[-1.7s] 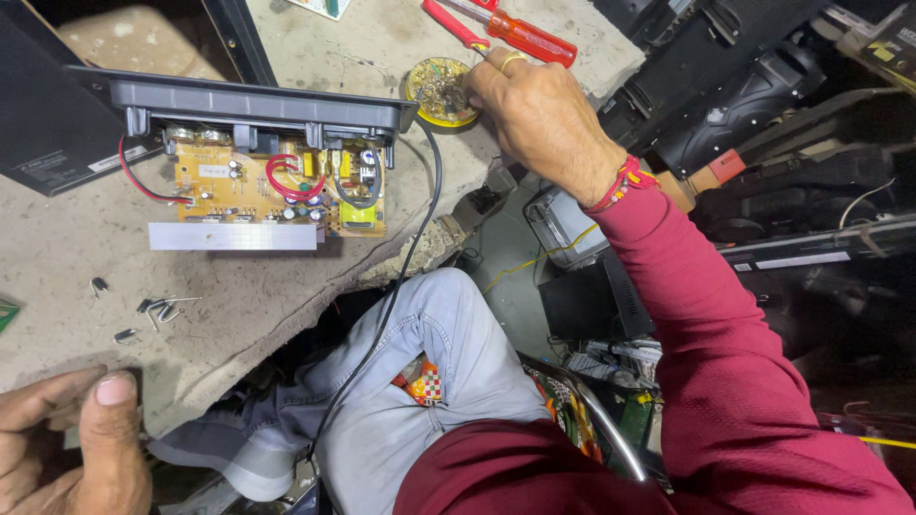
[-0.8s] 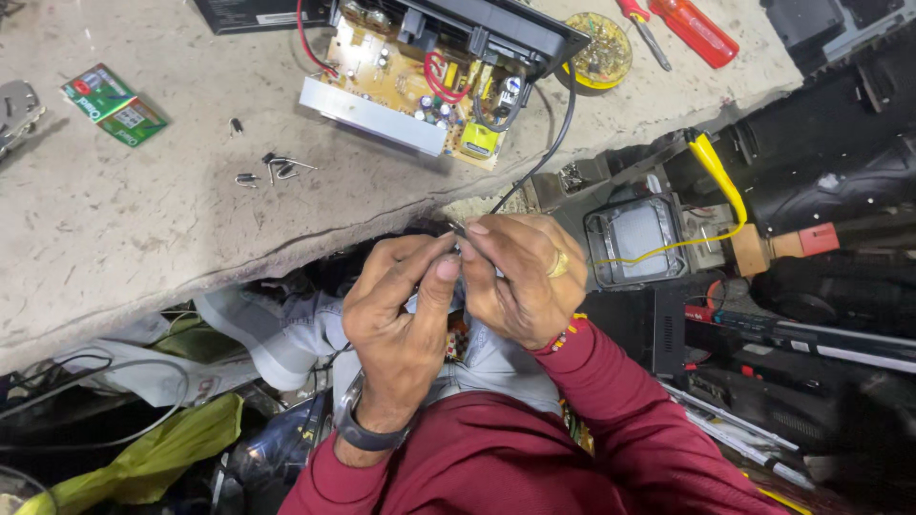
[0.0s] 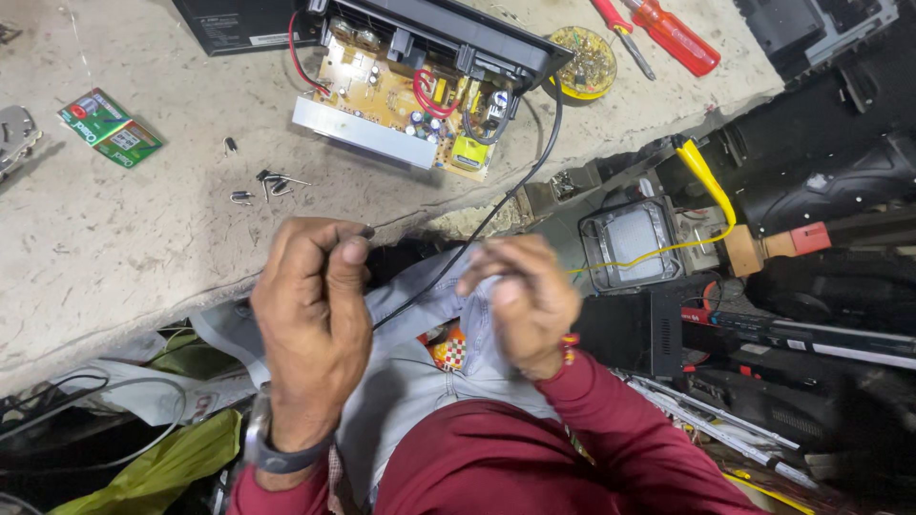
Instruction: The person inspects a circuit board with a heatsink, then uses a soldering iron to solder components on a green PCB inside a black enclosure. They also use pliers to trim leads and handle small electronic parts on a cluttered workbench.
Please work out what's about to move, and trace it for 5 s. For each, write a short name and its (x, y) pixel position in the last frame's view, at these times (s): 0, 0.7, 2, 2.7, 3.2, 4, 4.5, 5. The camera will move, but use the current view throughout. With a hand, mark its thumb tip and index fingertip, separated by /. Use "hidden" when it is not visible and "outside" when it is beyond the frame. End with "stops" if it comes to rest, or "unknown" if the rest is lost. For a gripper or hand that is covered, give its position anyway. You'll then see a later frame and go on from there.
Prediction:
yellow soldering iron: (694, 160) (744, 192) (480, 227) (473, 229) (501, 229) (681, 196) (516, 231) (489, 229)
small black diode: (368, 232) (343, 202) (311, 188) (324, 199) (325, 199) (317, 204) (329, 196) (326, 196)
left hand: (354, 240)/(357, 244) (332, 205)/(325, 200) (302, 196)/(300, 193) (312, 205)/(313, 206) (314, 205)/(314, 205) (308, 207)/(300, 209) (329, 210)/(311, 198) (333, 216)/(309, 200)
right hand: (513, 279)/(504, 238) (797, 191)/(769, 182) (527, 217)/(500, 228) (520, 217)/(494, 230) (549, 221)/(520, 229) (703, 211)/(682, 211) (561, 228)/(537, 234) (536, 220)/(504, 232)

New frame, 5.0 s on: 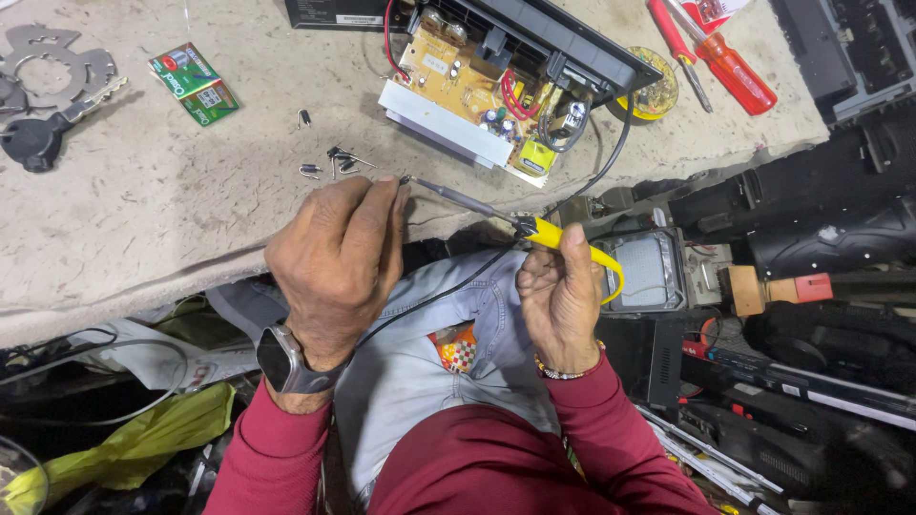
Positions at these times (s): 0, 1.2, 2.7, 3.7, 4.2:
yellow soldering iron: (548, 235) (734, 238) (733, 203) stops
small black diode: (404, 179) (389, 182) (515, 238) (546, 210) (535, 222)
left hand: (403, 199)/(389, 180) (382, 189)/(379, 191) (502, 244)/(494, 244) (513, 224)/(515, 187) (511, 239)/(528, 213)
right hand: (583, 232)/(547, 238) (759, 251)/(732, 241) (582, 256)/(601, 252) (562, 221)/(553, 213) (545, 230)/(538, 223)

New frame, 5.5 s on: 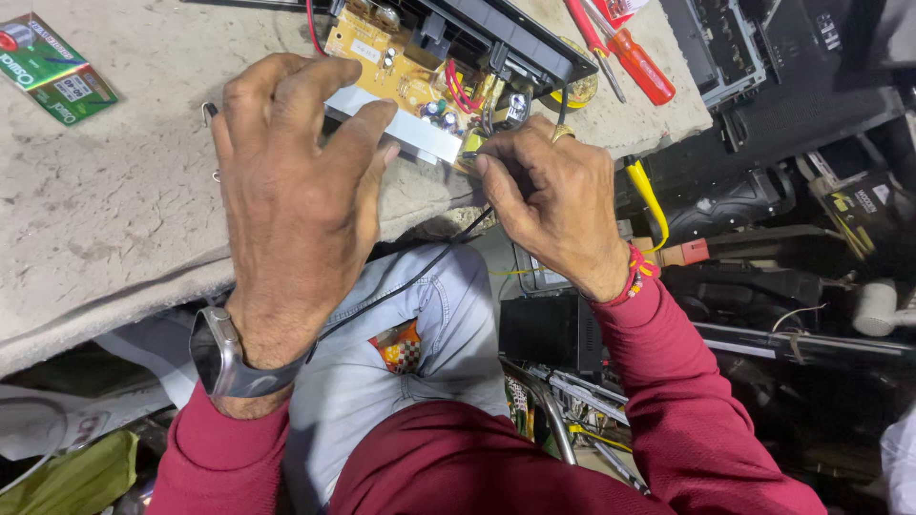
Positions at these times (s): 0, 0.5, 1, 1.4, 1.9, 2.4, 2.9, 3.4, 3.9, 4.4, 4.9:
small black diode: (474, 154) (469, 155) (468, 159) hidden hidden hidden hidden (485, 158) (480, 195) (506, 173) (496, 170)
left hand: (388, 160)/(385, 109) (379, 164)/(359, 85) (388, 153)/(340, 60) (390, 175)/(326, 52) (398, 173)/(311, 37) (400, 168)/(307, 32) (411, 167)/(316, 31) (400, 175)/(378, 119) (454, 219)/(454, 179) (451, 209)/(456, 163) (436, 215)/(459, 177)
right hand: (486, 164)/(489, 155) (481, 166)/(488, 155) (480, 165)/(486, 156) (471, 165)/(480, 154) (475, 155)/(489, 147) (481, 153)/(491, 148) (480, 157)/(485, 147) (495, 162)/(505, 160) (496, 200)/(504, 201) (517, 180)/(526, 181) (508, 175)/(519, 172)

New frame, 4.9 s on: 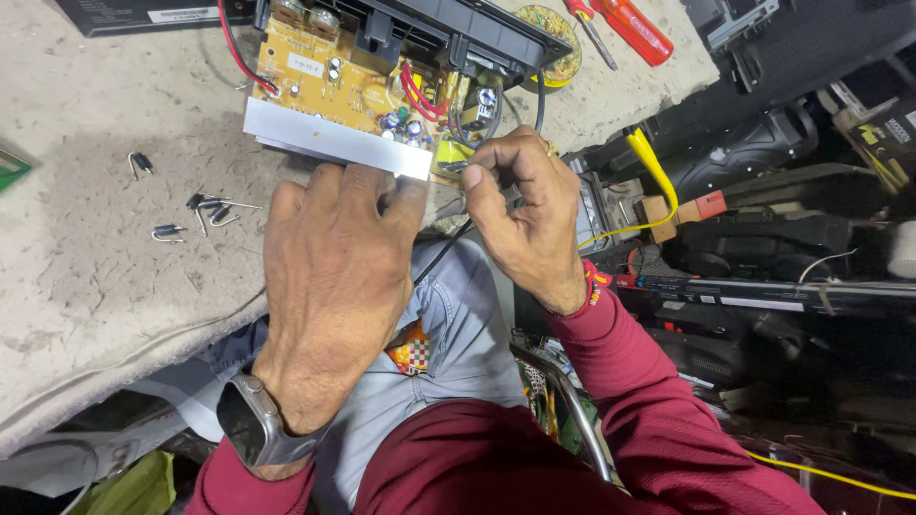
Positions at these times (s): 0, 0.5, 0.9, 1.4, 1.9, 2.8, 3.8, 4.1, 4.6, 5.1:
circuit board with heatsink on black panel: (386, 83) (386, 83) (386, 83) (386, 83) (386, 83) (386, 83) (386, 83) (386, 83) (408, 50) (405, 63)
small black diode: (457, 167) (436, 178) hidden hidden hidden hidden hidden hidden hidden hidden
left hand: (395, 224)/(415, 181) (365, 220)/(357, 190) (303, 197)/(258, 146) (266, 187)/(200, 133) (288, 180)/(221, 121) (390, 186)/(411, 145) (387, 190)/(417, 142) (392, 190)/(418, 146) (384, 159)/(409, 106) (388, 108)/(405, 52)
right hand: (471, 171)/(481, 167) (447, 178)/(460, 174) (416, 172)/(426, 166) (410, 160)/(416, 155) (424, 159)/(428, 144) (486, 143)/(495, 129) (499, 132)/(509, 113) (502, 137)/(514, 122) (504, 130)/(556, 90) (554, 13)/(530, 21)

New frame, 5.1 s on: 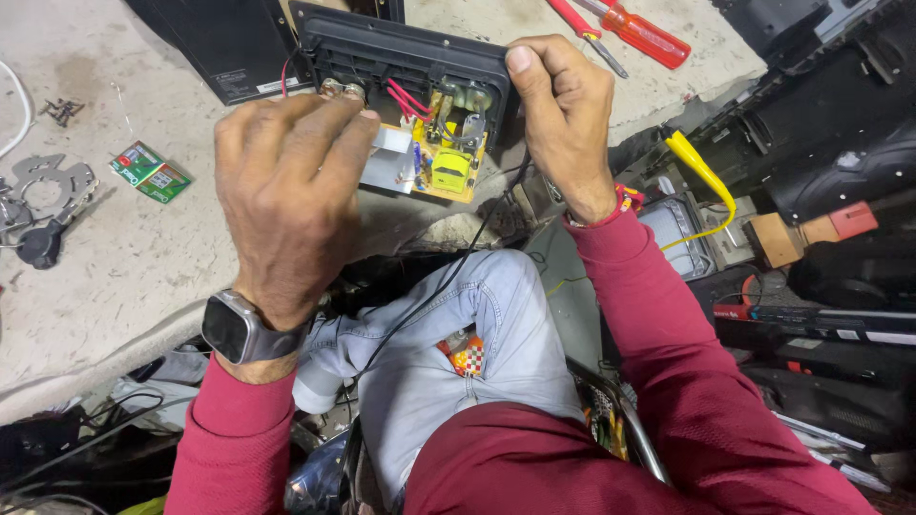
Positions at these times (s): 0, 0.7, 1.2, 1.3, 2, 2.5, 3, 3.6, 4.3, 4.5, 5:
yellow soldering iron: (686, 152) (686, 152) (686, 152) (686, 152) (686, 152) (701, 158) (764, 203) (766, 106) (697, 40) (694, 38) (769, 41)
circuit board with heatsink on black panel: (404, 112) (402, 91) (410, 103) (407, 109) (403, 121) stops
left hand: (365, 150)/(367, 112) (385, 173)/(413, 147) (417, 109)/(434, 74) (413, 102)/(430, 70) (424, 91)/(439, 67) (424, 95)/(440, 65) (423, 90)/(440, 64) (415, 92)/(436, 61) (418, 98)/(435, 71) (420, 98)/(437, 71) (422, 88)/(438, 65)
right hand: (517, 53)/(510, 60) (519, 30)/(507, 53) (493, 26)/(489, 60) (486, 42)/(485, 74) (650, 133)/(639, 140) (743, 150)/(689, 157) (792, 186)/(775, 186) (824, 83)/(797, 89) outside/(717, 19) outside/(716, 19) outside/(781, 14)

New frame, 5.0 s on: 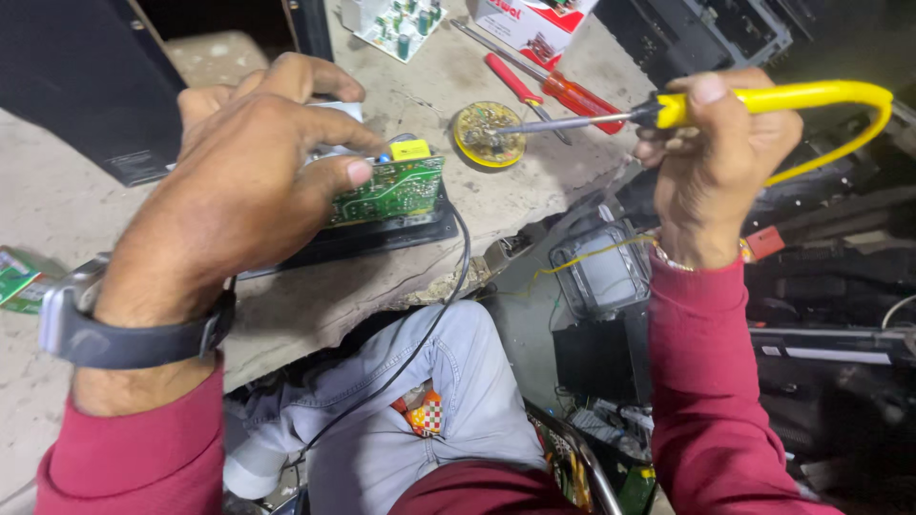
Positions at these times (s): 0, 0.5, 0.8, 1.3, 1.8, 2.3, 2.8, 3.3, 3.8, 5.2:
yellow soldering iron: (676, 110) (594, 146) (572, 147) (559, 152) (555, 163) (653, 170) (695, 170) (760, 192) (753, 277) (636, 205)
circuit board with heatsink on black panel: (352, 200) (357, 197) (353, 196) (354, 196) (351, 193) (348, 192) (339, 191) (337, 195) (337, 195) (316, 170)
left hand: (362, 177)/(377, 155) (363, 175)/(379, 149) (365, 176)/(379, 147) (364, 175)/(380, 148) (363, 175)/(376, 144) (361, 176)/(365, 88) (340, 138)/(326, 54) (172, 90)/(181, 105) (217, 139)/(202, 165) (293, 121)/(288, 118)
right hand: (705, 79)/(682, 95) (644, 121)/(622, 126) (623, 118)/(606, 125) (606, 117)/(605, 120) (611, 127)/(614, 123) (706, 149)/(676, 146) (751, 155)/(710, 152) (808, 182)/(761, 180) (788, 258)/(763, 259) (586, 232)/(561, 240)

